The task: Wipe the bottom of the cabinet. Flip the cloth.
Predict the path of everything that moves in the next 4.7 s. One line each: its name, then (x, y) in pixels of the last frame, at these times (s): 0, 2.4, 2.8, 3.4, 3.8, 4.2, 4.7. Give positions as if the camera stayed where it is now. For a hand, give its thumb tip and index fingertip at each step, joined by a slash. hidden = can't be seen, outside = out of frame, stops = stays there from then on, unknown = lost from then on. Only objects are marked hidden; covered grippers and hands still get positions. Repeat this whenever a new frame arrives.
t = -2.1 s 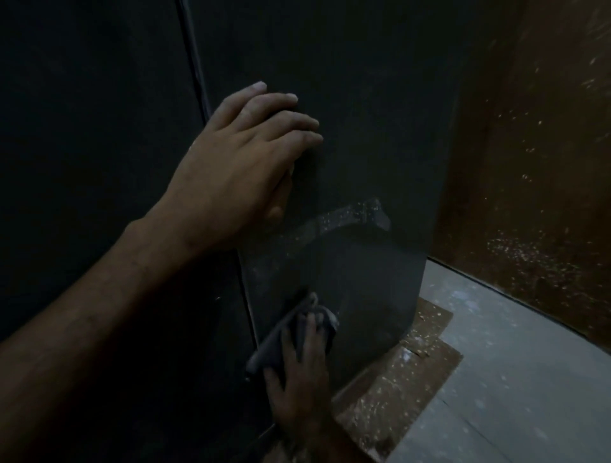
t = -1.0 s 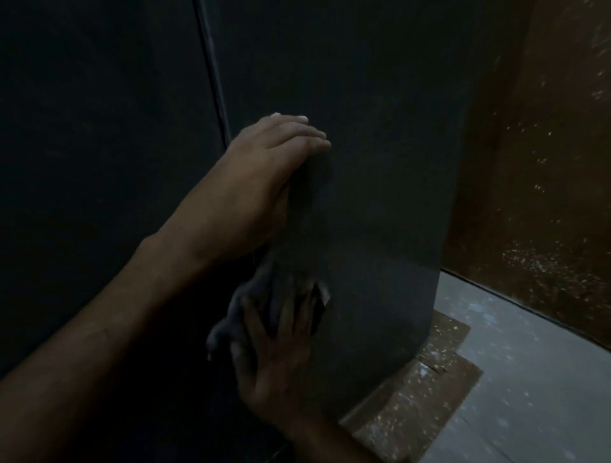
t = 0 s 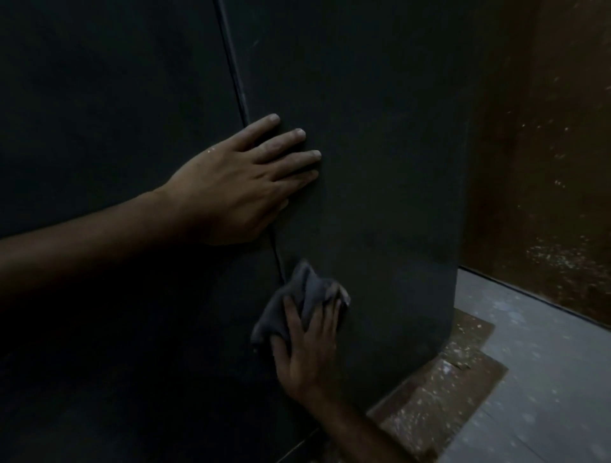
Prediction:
gray and green cleaning cloth: (300, 305) hidden outside (168, 124) outside (216, 236) (233, 161)

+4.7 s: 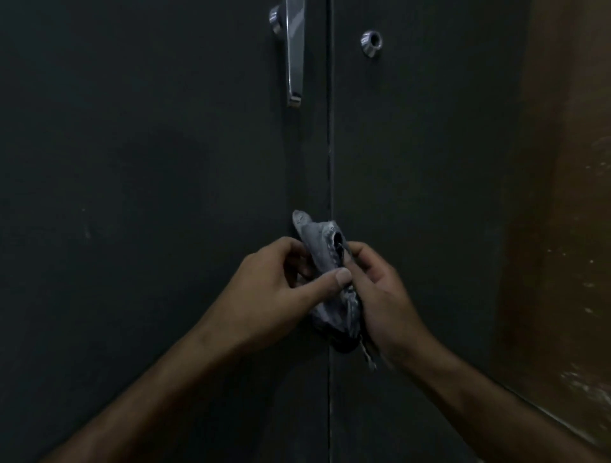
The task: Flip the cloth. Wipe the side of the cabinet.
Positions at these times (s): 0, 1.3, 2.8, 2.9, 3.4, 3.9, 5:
gray and green cleaning cloth: (331, 282) (389, 386) (398, 359) (419, 332) (489, 311) (417, 308) (462, 261)
left hand: (351, 274)/(326, 258) (386, 371)/(387, 316) (372, 341)/(370, 331) (392, 325)/(384, 323) (381, 267)/(363, 251) (362, 249)/(354, 225) (346, 241)/(346, 212)
right hand: (341, 253)/(326, 255) (379, 273)/(386, 271) (419, 326)/(422, 322) (439, 303)/(426, 297) (517, 282)/(499, 283) (387, 331)/(391, 302) (436, 267)/(460, 244)

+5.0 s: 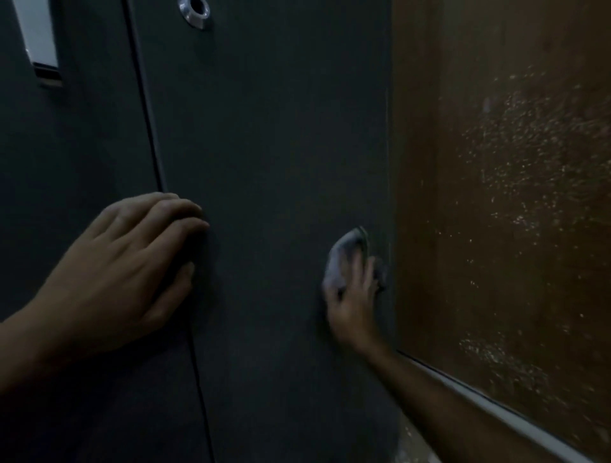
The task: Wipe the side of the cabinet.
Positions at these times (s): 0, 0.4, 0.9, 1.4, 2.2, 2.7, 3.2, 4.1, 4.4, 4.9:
gray and green cleaning cloth: (352, 263) (291, 194) (278, 12) outside outside outside outside outside outside outside
left hand: (193, 267)/(199, 228) (240, 173)/(246, 139) outside unknown
right hand: (327, 273)/(351, 244) (256, 232)/(261, 189) (247, 45)/(250, 1) unknown

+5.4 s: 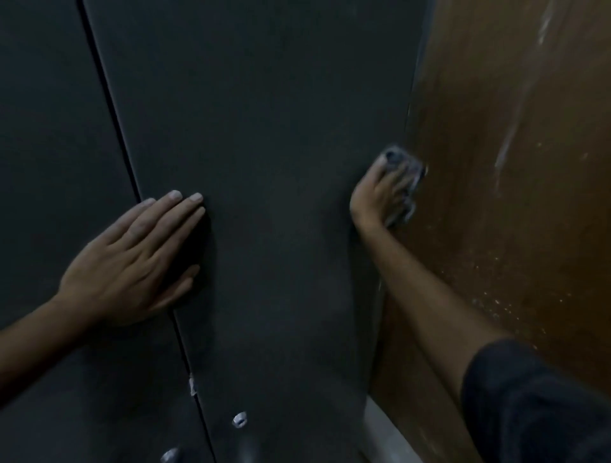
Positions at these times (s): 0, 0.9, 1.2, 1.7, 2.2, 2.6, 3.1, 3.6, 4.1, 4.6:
gray and green cleaning cloth: (401, 181) (252, 166) outside (415, 6) outside outside outside outside outside (179, 47)
left hand: (196, 258)/(192, 199) (198, 188)/(178, 154) (193, 118)/(172, 77) (200, 114)/(164, 35) (204, 119)/(167, 36) (195, 111)/(161, 34) (154, 104)/(151, 78) outside outside outside
right hand: (385, 158)/(409, 161) (234, 202)/(221, 163) outside (383, 8)/outside outside outside outside outside outside (137, 75)/(133, 2)

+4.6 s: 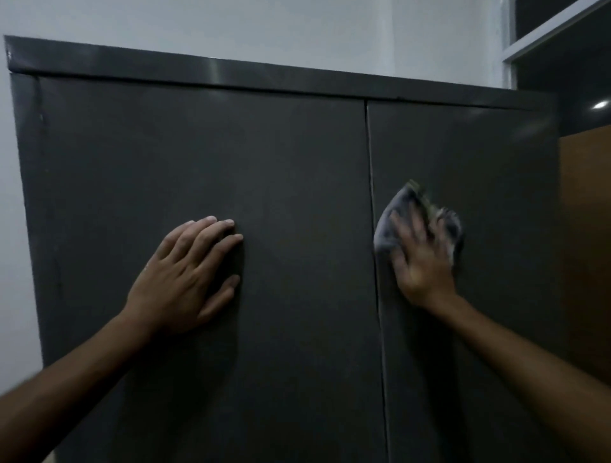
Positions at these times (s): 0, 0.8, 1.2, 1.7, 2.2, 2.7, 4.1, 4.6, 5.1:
gray and green cleaning cloth: (418, 227) (402, 324) (461, 272) (196, 74) (212, 67) (152, 85) (280, 346) (138, 424) outside
left hand: (235, 276)/(231, 232) (235, 275)/(231, 229) (234, 276)/(231, 231) (118, 271)/(121, 238) (52, 319)/(71, 265) (55, 323)/(68, 265) (74, 319)/(63, 265) (70, 319)/(63, 267) (58, 317)/(60, 267)
right hand: (390, 242)/(393, 209) (375, 321)/(404, 300) (432, 251)/(444, 258) (138, 92)/(165, 49) (152, 68)/(177, 28) (109, 110)/(112, 63) (270, 375)/(246, 344) outside/(94, 439) outside

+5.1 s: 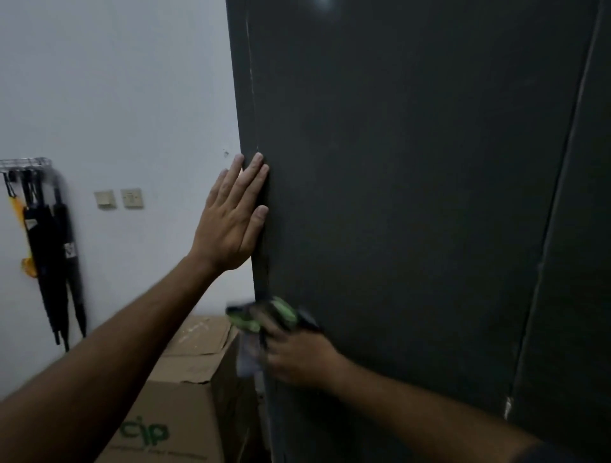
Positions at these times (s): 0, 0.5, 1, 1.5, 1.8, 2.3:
gray and green cleaning cloth: (267, 329) (374, 358) (276, 430) (271, 425) (270, 457) outside
left hand: (261, 203)/(259, 165) (282, 212)/(260, 170) (279, 209)/(254, 174) (295, 301)/(297, 266) (297, 318)/(300, 278) (294, 322)/(303, 287)
right hand: (275, 358)/(256, 337) (378, 376)/(351, 360) (290, 453)/(278, 446) (284, 450)/(270, 432) outside/(264, 462) outside

